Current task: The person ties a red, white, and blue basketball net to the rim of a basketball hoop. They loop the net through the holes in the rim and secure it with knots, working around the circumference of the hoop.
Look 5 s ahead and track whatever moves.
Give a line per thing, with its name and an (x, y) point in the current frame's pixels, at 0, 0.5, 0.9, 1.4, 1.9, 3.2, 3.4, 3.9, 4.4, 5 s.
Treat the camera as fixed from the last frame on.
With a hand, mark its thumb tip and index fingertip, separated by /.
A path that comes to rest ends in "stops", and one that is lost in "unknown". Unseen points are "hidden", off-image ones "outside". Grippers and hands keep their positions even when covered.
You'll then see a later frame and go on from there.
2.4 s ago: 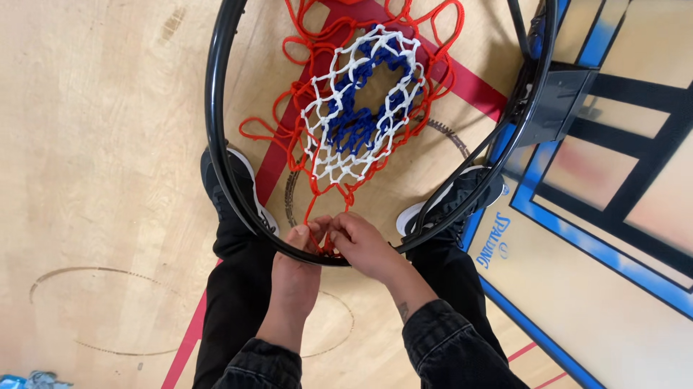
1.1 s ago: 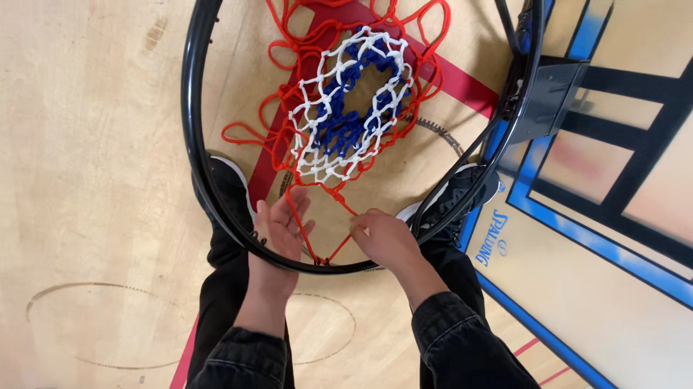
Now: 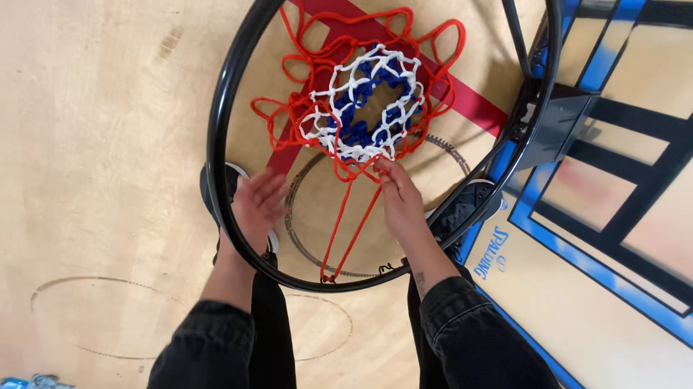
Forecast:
red, white and blue basketball net: (363, 106) (367, 106) (372, 110) (366, 124) (359, 136) stops
left hand: (244, 177)/(274, 168) (271, 246)/(306, 240) (305, 284)/(332, 265) (366, 297)/(359, 273) (377, 287)/(378, 268) (391, 295)/(388, 269) (392, 289)/(387, 270) (390, 288)/(381, 269) (391, 288)/(381, 269) (389, 292)/(376, 265)
right hand: (387, 180)/(378, 162) (379, 183)/(380, 170) (368, 188)/(371, 183) (403, 235)/(398, 233) (399, 256)/(380, 245) (401, 283)/(385, 274) (400, 286)/(388, 281) (408, 278)/(387, 270) (399, 267)/(387, 266) (407, 270)/(390, 269)

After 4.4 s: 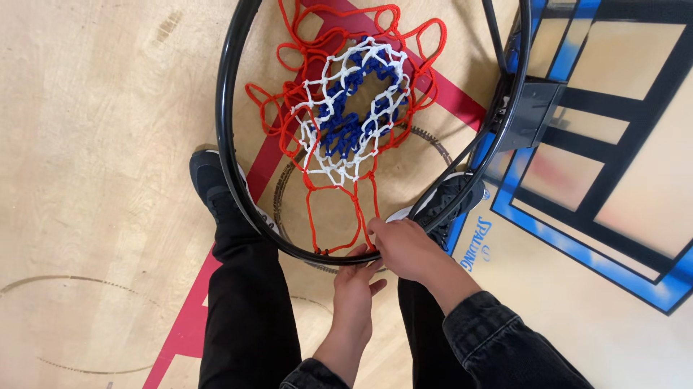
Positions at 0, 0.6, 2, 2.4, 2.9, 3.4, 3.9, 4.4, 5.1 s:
left hand: (379, 260)/(368, 245) (377, 265)/(363, 243) (382, 259)/(384, 254) (373, 257)/(374, 255) (373, 263)/(372, 259) (374, 261)/(374, 259) (376, 263)/(377, 264) (376, 263)/(378, 266) (373, 265)/(373, 263)
right hand: (386, 241)/(374, 241) (394, 244)/(377, 245) (377, 239)/(375, 242) (378, 240)/(374, 241) (371, 241)/(371, 239) (368, 237)/(369, 240) (366, 234)/(371, 237) (369, 243)/(372, 241) (366, 231)/(370, 230)

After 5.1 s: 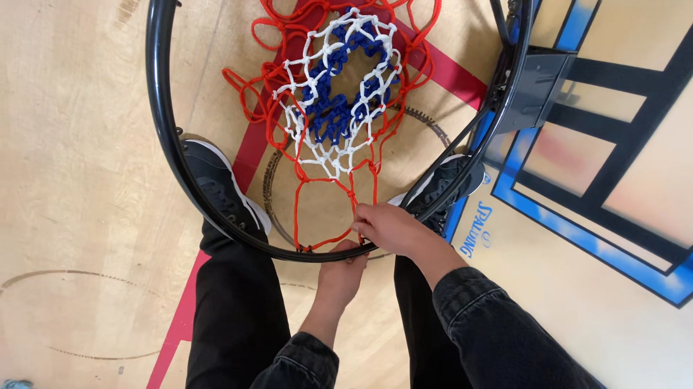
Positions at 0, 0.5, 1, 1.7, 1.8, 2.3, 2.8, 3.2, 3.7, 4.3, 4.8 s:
left hand: (364, 258)/(364, 256) (364, 255)/(366, 250) (363, 255)/(362, 254) (358, 246)/(359, 239) (358, 246)/(359, 239) (359, 245)/(359, 241) (352, 244)/(358, 244) (358, 237)/(359, 235) (362, 236)/(370, 234) (369, 243)/(374, 231) (381, 251)/(380, 225)
right hand: (355, 224)/(359, 223) (354, 224)/(362, 224) (355, 227)/(363, 226) (356, 219)/(362, 219) (359, 222)/(362, 220) (377, 229)/(375, 227) (368, 232)/(374, 229) (353, 227)/(360, 228) (352, 208)/(357, 208) (358, 207)/(365, 208) (357, 177)/(369, 183)

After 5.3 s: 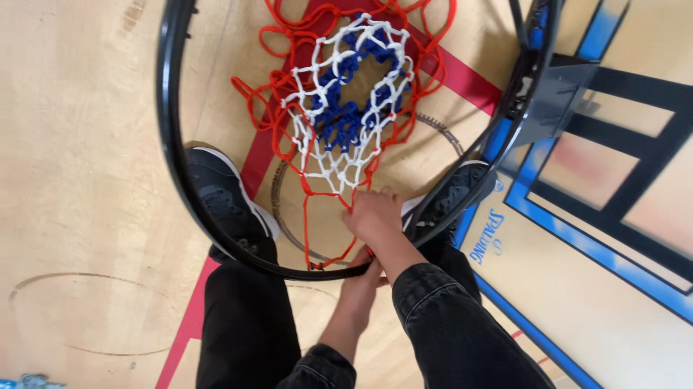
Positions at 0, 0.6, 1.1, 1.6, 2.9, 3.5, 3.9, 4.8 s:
red, white and blue basketball net: (346, 106) (343, 79) (342, 77) (346, 78) (346, 86) (348, 96) (349, 96) (359, 95)
left hand: (386, 254)/(391, 242) (381, 255)/(388, 244) (378, 252)/(386, 243) (380, 255)/(388, 244) (380, 250)/(387, 242) (412, 269)/(417, 262) (402, 242)/(407, 243) (423, 230)/(430, 226)
right hand: (333, 216)/(359, 212) (342, 120)/(342, 113) (331, 118)/(352, 108) (342, 144)/(341, 95) (377, 154)/(376, 146) (426, 229)/(403, 218) (414, 257)/(407, 228) (436, 243)/(433, 230)

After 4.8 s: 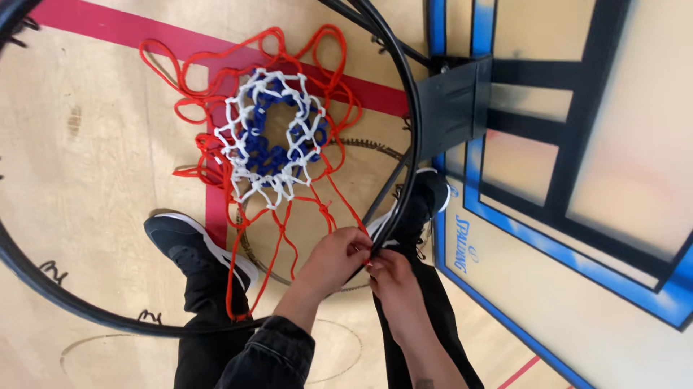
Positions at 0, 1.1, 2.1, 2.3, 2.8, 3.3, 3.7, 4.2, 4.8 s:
left hand: (365, 255)/(373, 249) (356, 256)/(367, 252) (355, 253)/(367, 236) (356, 252)/(365, 234) (358, 250)/(365, 235) (356, 242)/(353, 244) (357, 238)/(351, 240) (368, 238)/(355, 243) (367, 239)/(358, 242)
right hand: (381, 265)/(381, 251) (380, 260)/(379, 238) (372, 261)/(370, 249) (368, 260)/(367, 251) (369, 256)/(369, 236) (366, 258)/(368, 239) (361, 251)/(374, 229) (364, 242)/(370, 226) (370, 234)/(375, 232)

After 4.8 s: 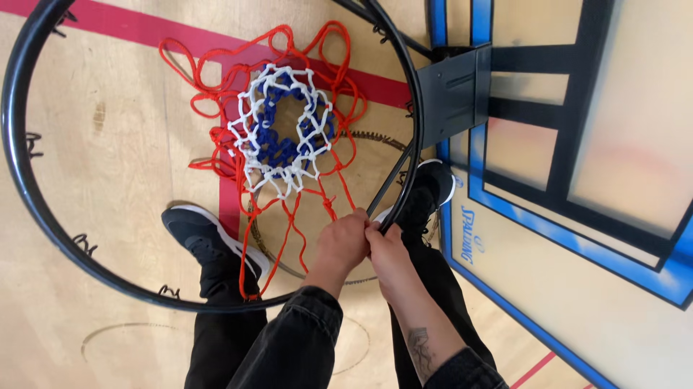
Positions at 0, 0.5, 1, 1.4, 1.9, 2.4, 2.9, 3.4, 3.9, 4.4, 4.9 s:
left hand: (370, 228)/(361, 231) (368, 231)/(366, 230) (372, 234)/(368, 234) (368, 234)/(368, 235) (371, 230)/(360, 231) (369, 230)/(366, 228) (366, 226)/(362, 228) (378, 227)/(364, 237) (360, 219)/(348, 219) (341, 214)/(333, 212) (328, 205)/(320, 211)
right hand: (372, 222)/(378, 222) (369, 224)/(382, 224) (365, 227)/(382, 229) (363, 225)/(385, 228) (366, 218)/(381, 223) (375, 207)/(379, 219) (391, 198)/(373, 213) (393, 194)/(371, 221) stops

